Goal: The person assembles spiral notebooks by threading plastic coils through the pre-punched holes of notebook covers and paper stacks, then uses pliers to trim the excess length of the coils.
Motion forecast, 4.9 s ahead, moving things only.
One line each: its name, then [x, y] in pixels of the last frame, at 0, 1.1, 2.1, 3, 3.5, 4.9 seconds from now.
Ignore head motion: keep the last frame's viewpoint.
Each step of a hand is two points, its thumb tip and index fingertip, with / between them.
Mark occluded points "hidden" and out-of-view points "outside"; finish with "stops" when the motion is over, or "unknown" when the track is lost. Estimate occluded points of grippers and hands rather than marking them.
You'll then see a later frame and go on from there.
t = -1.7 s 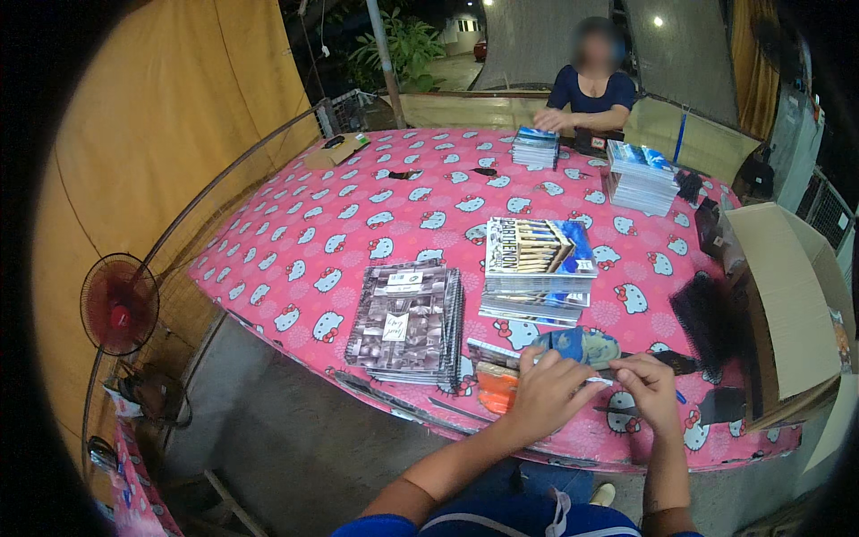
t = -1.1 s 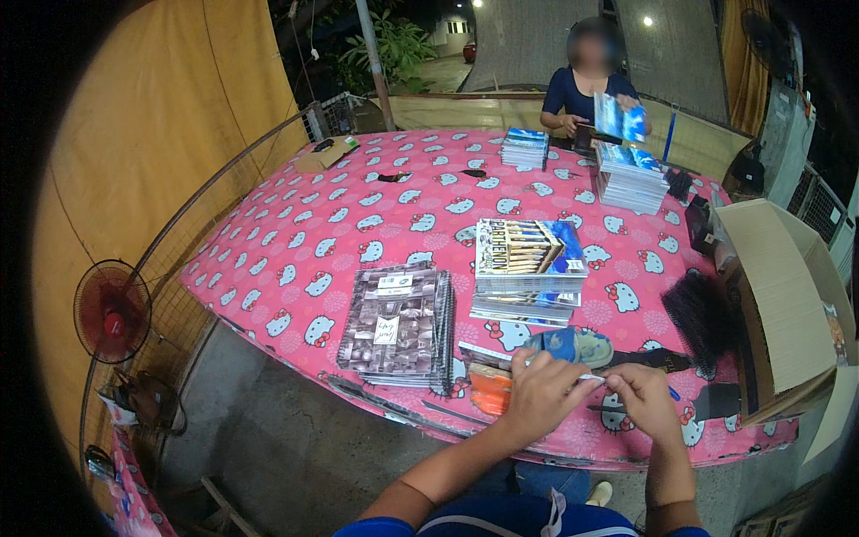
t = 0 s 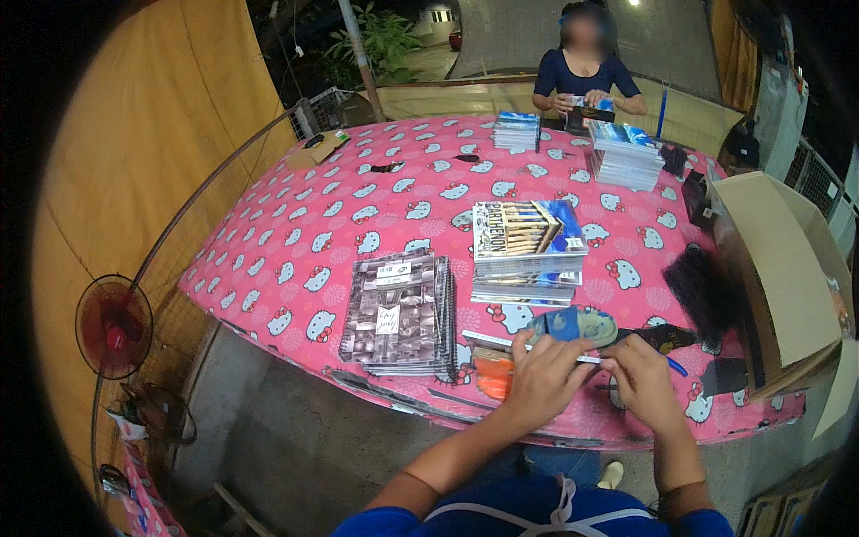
spiral notebook with cathedral cover and gray back: [537, 352] [538, 348] [543, 353] [545, 332] [521, 340] [378, 311]
blue slipper: [573, 328] [632, 309] [550, 309] [564, 327] stops
blue-handled pliers: [674, 364] [674, 364] [674, 364] [674, 364] [609, 405] [683, 360]
left hand: [590, 368]/[589, 344] [567, 359]/[551, 339] [511, 343]/[485, 312] [509, 338]/[490, 326] [554, 385]/[545, 376] [402, 240]/[395, 214]
right hand: [608, 362]/[611, 350] [613, 333]/[614, 312] [576, 324]/[566, 292] [626, 364]/[644, 330] [602, 413]/[609, 381] [574, 292]/[576, 274]

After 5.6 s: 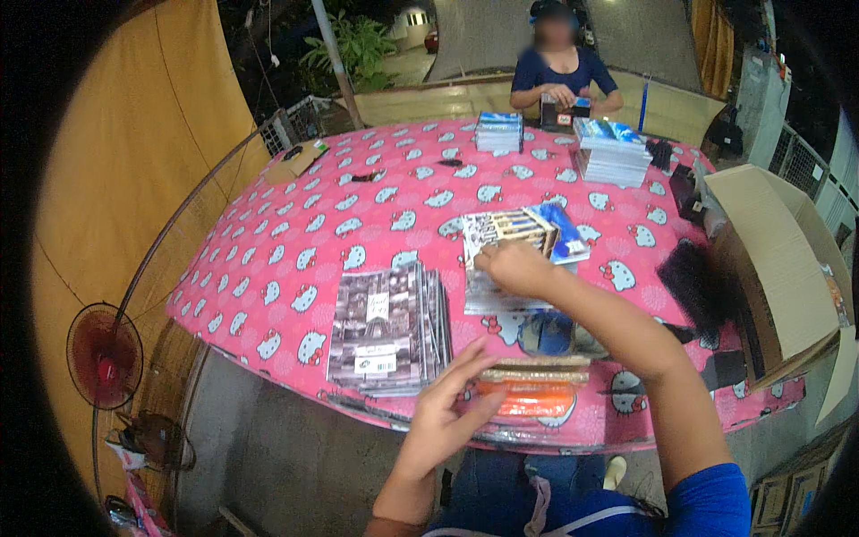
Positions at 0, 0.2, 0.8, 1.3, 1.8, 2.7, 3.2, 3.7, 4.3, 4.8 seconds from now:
Parthenon notebook with gray back: [526, 235] [530, 237] [557, 284] [538, 363] [550, 361] [543, 364] stops
black plastic coil: hidden hidden hidden hidden hidden hidden [681, 287] [656, 335] [642, 354] [622, 361]
left hand: [497, 394]/[492, 356] [517, 368]/[517, 340] [506, 321]/[481, 292] [504, 362]/[461, 320] [479, 332]/[474, 315] [592, 373]/[584, 329] [593, 371]/[584, 362] [602, 366]/[589, 354] stops
right hand: [497, 273]/[490, 264] [500, 272]/[493, 262] [627, 299]/[638, 282] [579, 391]/[589, 365] [670, 298]/[676, 291] [675, 292]/[677, 285] [682, 288]/[684, 277] [656, 325]/[653, 304] [623, 355]/[622, 346] [626, 364]/[620, 349]

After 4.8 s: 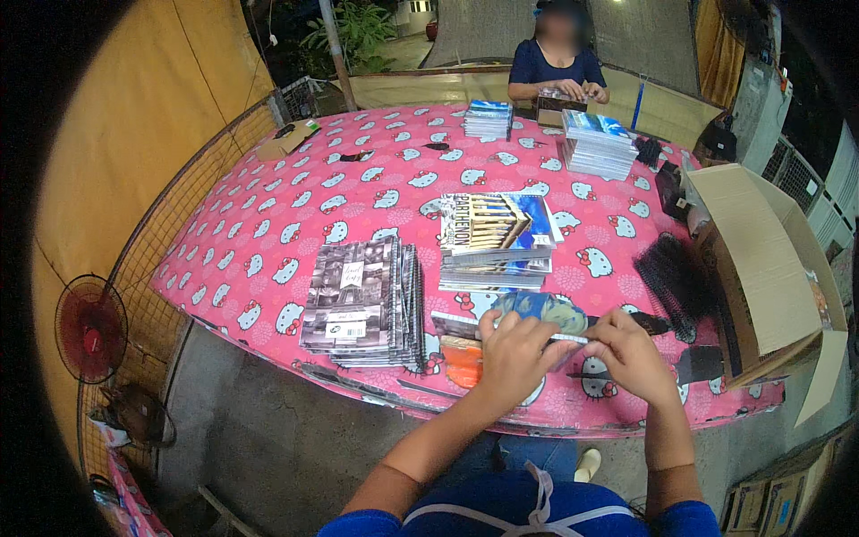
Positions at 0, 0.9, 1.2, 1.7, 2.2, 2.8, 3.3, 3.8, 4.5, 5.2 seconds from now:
Parthenon notebook with gray back: [507, 334] [507, 334] [505, 335] [511, 340] [513, 339] [513, 336] [525, 337] [520, 332] [474, 333] [486, 334]
blue slipper: [538, 313] [538, 313] [538, 313] [533, 311] [578, 318] [604, 302] [523, 297] [494, 284] [559, 321] [559, 321]
blue-handled pliers: [648, 355] [648, 355] [648, 355] [648, 355] [648, 355] [648, 355] [648, 355] [638, 355] [630, 355] [544, 415]
black plastic coil: [591, 342] [571, 341] [561, 339] [558, 348] [552, 346] [538, 339] [537, 328] [530, 323] [533, 328] [534, 339]
left hand: [568, 347]/[556, 332] [554, 346]/[545, 334] [554, 348]/[545, 335] [554, 358]/[547, 333] [550, 354]/[535, 339] [512, 345]/[492, 326] [494, 333]/[469, 313] [464, 327]/[450, 299] [516, 384]/[514, 370] [508, 373]/[514, 361]
right hand: [594, 345]/[589, 330] [580, 346]/[587, 332] [575, 349]/[581, 336] [564, 331]/[567, 309] [600, 320]/[602, 307] [563, 315]/[562, 287] [546, 307]/[539, 277] [535, 294]/[528, 269] [618, 367]/[631, 344] [545, 405]/[542, 379]

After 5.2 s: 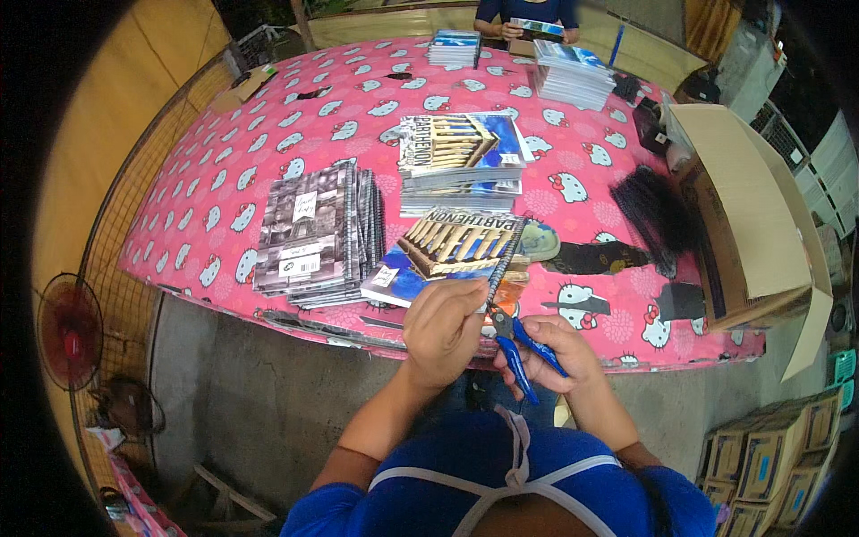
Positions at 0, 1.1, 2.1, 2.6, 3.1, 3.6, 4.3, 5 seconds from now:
spiral notebook with cathedral cover and gray back: [305, 224] [305, 224] [305, 224] [305, 224] [305, 224] [260, 211] [305, 186] [312, 217]
Parthenon notebook with gray back: [450, 258] [295, 215] [295, 215] [290, 235] [408, 182] [518, 148] [522, 148] [469, 135]
Parthenon notebook with gray back: [460, 144] [439, 138] [490, 128] [457, 143] [443, 143] [425, 143] [425, 143] hidden
blue-handled pliers: [519, 349] hidden [600, 297] [600, 297] [600, 297] hidden hidden hidden
black plastic coil: [505, 262] [257, 218] [257, 218] [249, 224] [474, 188] [575, 166] [586, 153] hidden
left hand: [477, 302]/[483, 287] [323, 253]/[290, 228] [440, 187]/[417, 159] [255, 249]/[241, 248] [447, 300]/[455, 265] [254, 256]/[237, 246] [276, 254]/[245, 246] [250, 234]/[254, 232]
right hand: [520, 337]/[515, 308] [457, 170]/[456, 158] [535, 153]/[547, 121] [467, 173]/[468, 153] [449, 199]/[431, 176] [526, 175]/[523, 150] [534, 162]/[531, 136] [471, 177]/[476, 129]

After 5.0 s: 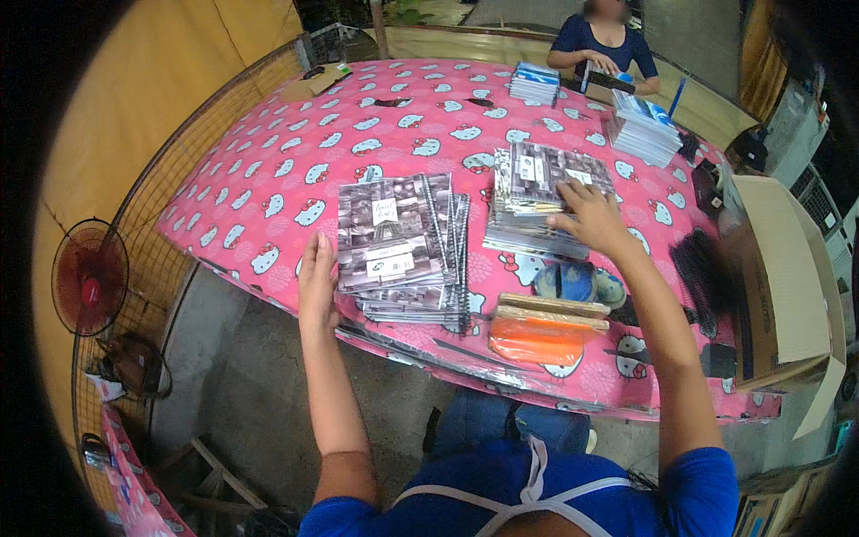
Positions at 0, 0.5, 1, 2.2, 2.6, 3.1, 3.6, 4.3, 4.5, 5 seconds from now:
spiral notebook with cathedral cover and gray back: [391, 231] [403, 227] [402, 227] [485, 335] hidden hidden hidden hidden hidden [448, 263]
stack of gray spiral notebooks: [404, 258] [409, 249] [409, 249] [505, 290] [575, 370] [573, 380] [565, 372] [551, 383] [552, 377] [451, 271]
orange and wood notebook holder: [545, 332] [616, 357] [660, 329] stops
left hand: [324, 236]/[323, 234] [374, 224]/[359, 201] [357, 208]/[384, 222] [417, 353]/[453, 290] [473, 350]/[556, 315] [473, 346]/[543, 336] [472, 352]/[570, 301] [478, 363]/[518, 362] [484, 352]/[525, 354] [441, 217]/[457, 230]
right hand: [554, 220]/[565, 174] [632, 364]/[638, 321] [547, 291]/[551, 270] [517, 393]/[556, 323] [504, 441]/[602, 417] [488, 439]/[556, 412] [487, 429]/[523, 403] [511, 411]/[490, 396] [501, 418]/[510, 397] [489, 280]/[528, 260]

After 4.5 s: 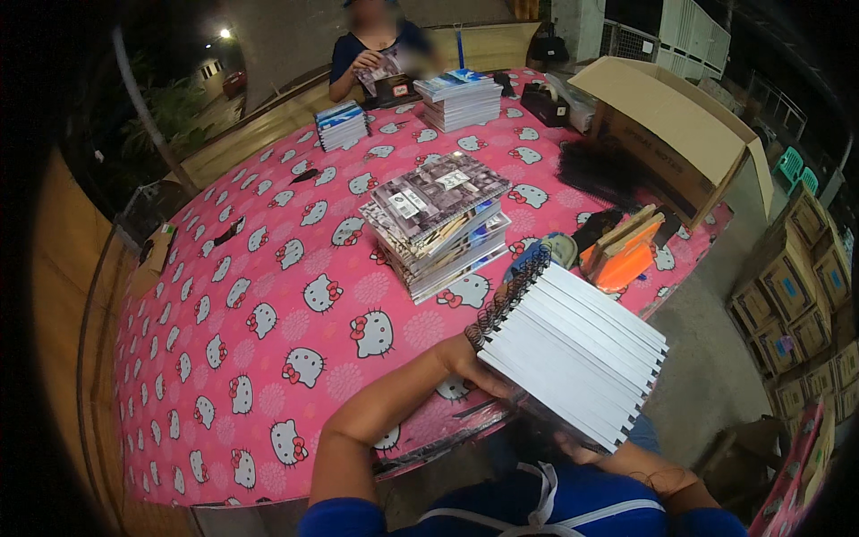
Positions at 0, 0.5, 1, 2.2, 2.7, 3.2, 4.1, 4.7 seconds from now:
spiral notebook with cathedral cover and gray back: hidden [436, 348] [332, 362] stops
stack of gray spiral notebooks: [570, 353] [436, 351] [343, 370] stops
blue-handled pliers: hidden hidden hidden [620, 232] [660, 263] [497, 346] [428, 379] [433, 375]
left hand: [504, 385]/[532, 356] [377, 308]/[395, 307] [294, 334]/[310, 348] unknown
right hand: [557, 416]/[552, 397] [472, 330]/[477, 283] [355, 335]/[365, 320] [616, 264]/[624, 250] [670, 252]/[665, 246] [513, 365]/[501, 326] [440, 404]/[420, 374] [441, 396]/[438, 349]

